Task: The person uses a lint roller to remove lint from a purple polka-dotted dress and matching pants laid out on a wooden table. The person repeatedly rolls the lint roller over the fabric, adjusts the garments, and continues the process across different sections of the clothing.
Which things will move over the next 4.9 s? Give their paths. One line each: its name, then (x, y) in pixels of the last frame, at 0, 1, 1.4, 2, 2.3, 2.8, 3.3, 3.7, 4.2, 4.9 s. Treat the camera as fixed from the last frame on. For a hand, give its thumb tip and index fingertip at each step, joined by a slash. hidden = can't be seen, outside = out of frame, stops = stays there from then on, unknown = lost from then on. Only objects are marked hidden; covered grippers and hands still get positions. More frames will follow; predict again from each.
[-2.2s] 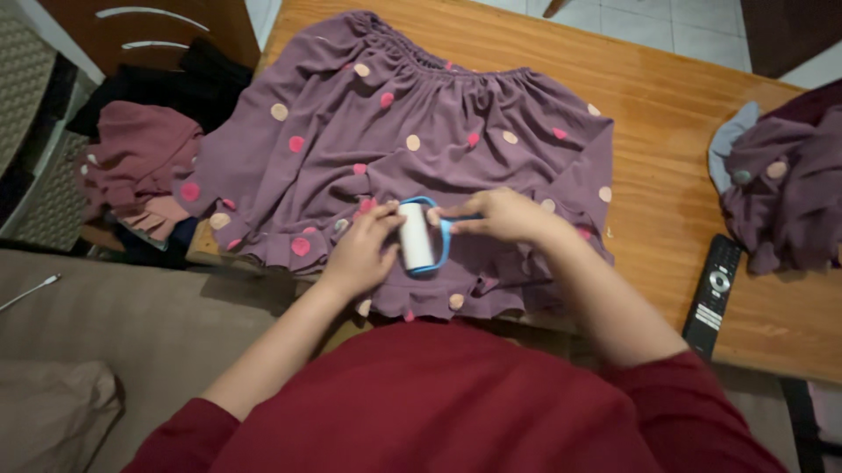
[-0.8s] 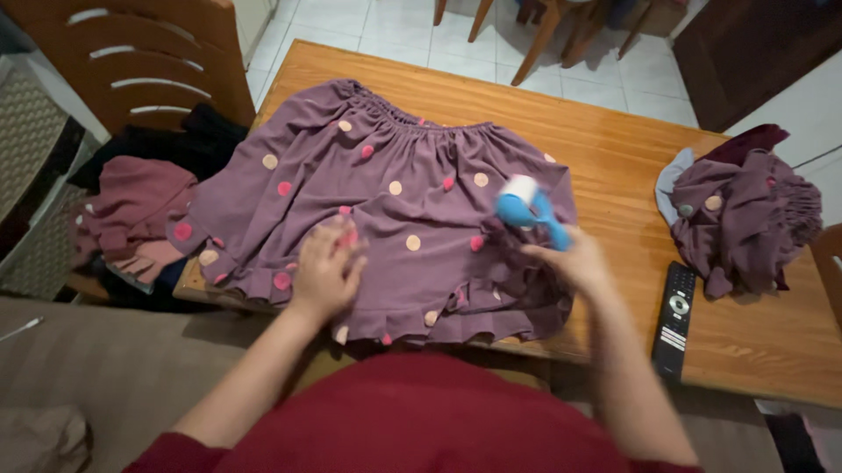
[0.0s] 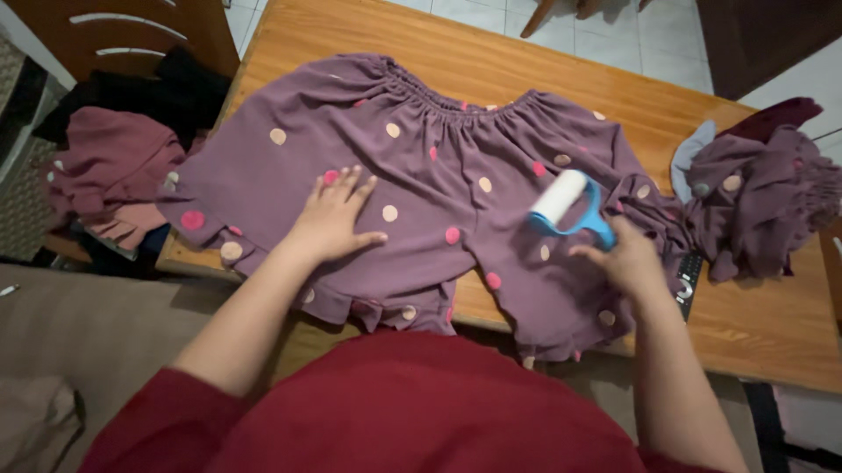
blue and white lint roller: (570, 206) (473, 220) (325, 202) (529, 235) (471, 136) (549, 259) (436, 197) (422, 174) (426, 133) (526, 232)
left hand: (380, 236)/(369, 177) (311, 202)/(316, 185) (314, 208)/(306, 178) (450, 166)/(447, 130) (427, 147)/(420, 110) (457, 181)/(443, 132) (383, 251)/(346, 188) stops
right hand: (577, 249)/(599, 224) (502, 231)/(487, 214) (358, 219)/(345, 198) (547, 277)/(548, 248) (484, 162)/(488, 145) (565, 289)/(569, 265) (461, 226)/(455, 200) (442, 205)/(438, 181) (439, 160)/(443, 139) (551, 261)/(563, 231)

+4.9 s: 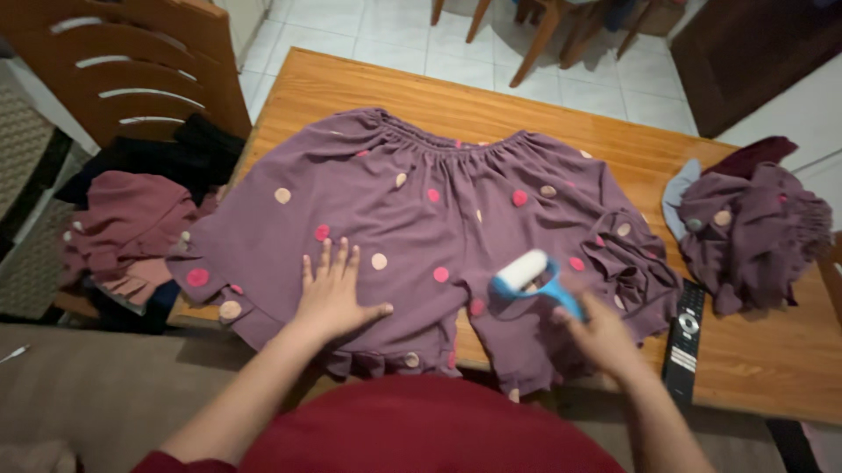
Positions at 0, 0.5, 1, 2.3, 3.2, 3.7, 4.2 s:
blue and white lint roller: (528, 277) (546, 185) (505, 212) (254, 256) (511, 221) (541, 256) (526, 224)
purple polka-dot ruffled pants: (447, 243) (444, 215) (436, 230) (445, 214) stops
left hand: (389, 308)/(353, 246) (404, 239)/(392, 196) (403, 337)/(404, 292) (224, 251)/(198, 247) (493, 278)/(489, 221) (480, 280)/(468, 220) (478, 291)/(467, 232)
right hand: (556, 305)/(564, 274) (560, 216)/(569, 203) (521, 242)/(531, 217) (293, 270)/(277, 249) (532, 255)/(533, 231) (559, 279)/(559, 258) (545, 254)/(548, 232)

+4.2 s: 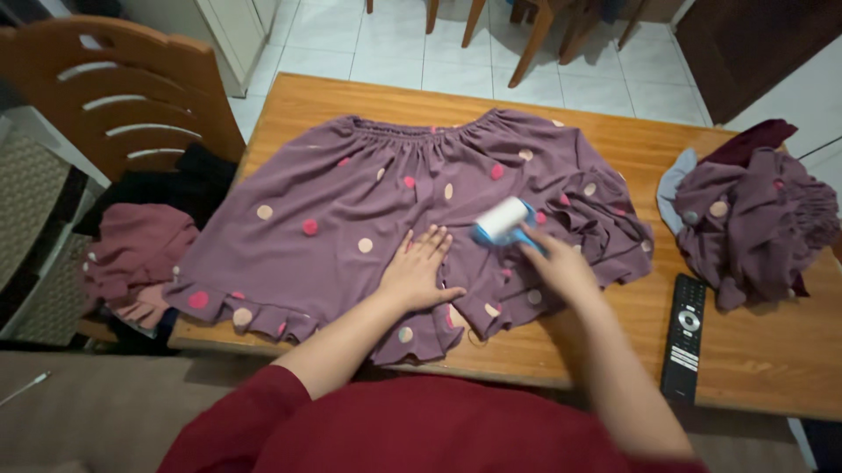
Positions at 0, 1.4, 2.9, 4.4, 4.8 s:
blue and white lint roller: (505, 223) (579, 230) (785, 122) (364, 247) (463, 266)
purple polka-dot ruffled pants: (421, 223) (409, 235) (441, 135) (441, 203) (418, 227)
left hand: (460, 294)/(446, 234) (359, 175)/(353, 163) (262, 193)/(262, 188) (360, 308)/(319, 253) (309, 316)/(263, 283)
right hand: (525, 252)/(528, 229) (604, 266)/(613, 253) (701, 173)/(695, 164) (398, 251)/(385, 233) (494, 274)/(487, 255)

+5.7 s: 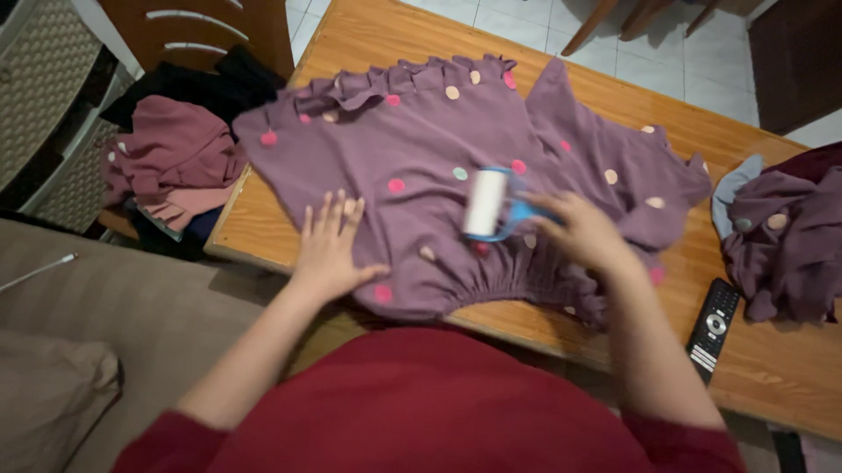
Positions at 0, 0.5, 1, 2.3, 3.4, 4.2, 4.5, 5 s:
blue and white lint roller: (492, 205) (487, 184) (326, 166) (466, 79) (572, 246) (533, 205) (577, 218) (487, 77)
left hand: (385, 269)/(351, 197) (339, 249)/(319, 210) (299, 193)/(281, 147) (295, 198)/(266, 152) (402, 213)/(394, 168) (453, 243)/(419, 174) (469, 168)/(452, 121) (478, 172)/(452, 108)
right hand: (535, 227)/(526, 199) (522, 183)/(515, 171) (355, 166)/(343, 147) (491, 77)/(483, 66) (600, 269)/(590, 237) (553, 241)/(550, 211) (594, 255)/(597, 225) (495, 101)/(500, 85)

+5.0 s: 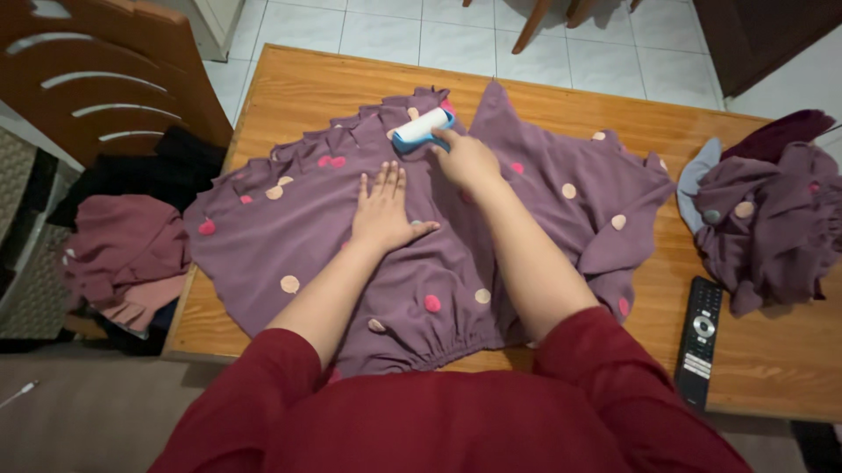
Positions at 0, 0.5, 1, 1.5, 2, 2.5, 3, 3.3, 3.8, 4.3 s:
blue and white lint roller: (424, 131) (562, 289) (537, 265) (594, 248) (538, 217) (539, 179) (607, 232) (445, 333) (539, 301) (516, 307)
purple polka-dot ruffled pants: (447, 230) (447, 230) (436, 247) (388, 246) (381, 252) (413, 216) (401, 253) stops
left hand: (437, 226)/(397, 167) (434, 222)/(395, 165) (351, 331)/(348, 300) (446, 379)/(451, 338) (399, 325)/(399, 283) (433, 265)/(430, 214) (426, 379)/(425, 362) (416, 366)/(400, 289) (410, 357)/(391, 284) (414, 340)/(409, 289)
right hand: (437, 154)/(439, 136) (585, 313)/(585, 283) (556, 298)/(541, 299) (611, 290)/(611, 279) (554, 264)/(563, 255) (542, 208)/(565, 190) (607, 269)/(642, 240) (495, 337)/(483, 311) (576, 306)/(566, 286) (551, 319)/(543, 297)

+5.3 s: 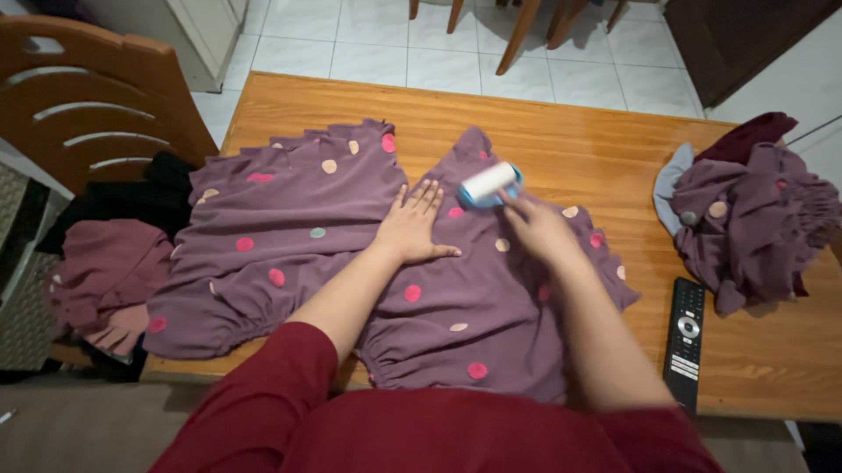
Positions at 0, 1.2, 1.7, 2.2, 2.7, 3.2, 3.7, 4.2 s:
blue and white lint roller: (491, 187) (511, 299) (459, 223) (575, 273) (440, 374) (596, 319) (441, 354) (538, 301)
left hand: (459, 255)/(436, 187) (418, 310)/(386, 244) (419, 309)/(390, 238) (415, 297)/(389, 230) (404, 368)/(410, 332) (391, 390)/(388, 336) (406, 398)/(388, 320) (360, 338)/(356, 304)
right hand: (511, 218)/(508, 198) (537, 324)/(529, 300) (478, 247)/(476, 225) (607, 300)/(600, 281) (498, 371)/(479, 345) (635, 320)/(620, 303) (484, 346)/(470, 329) (577, 310)/(563, 288)

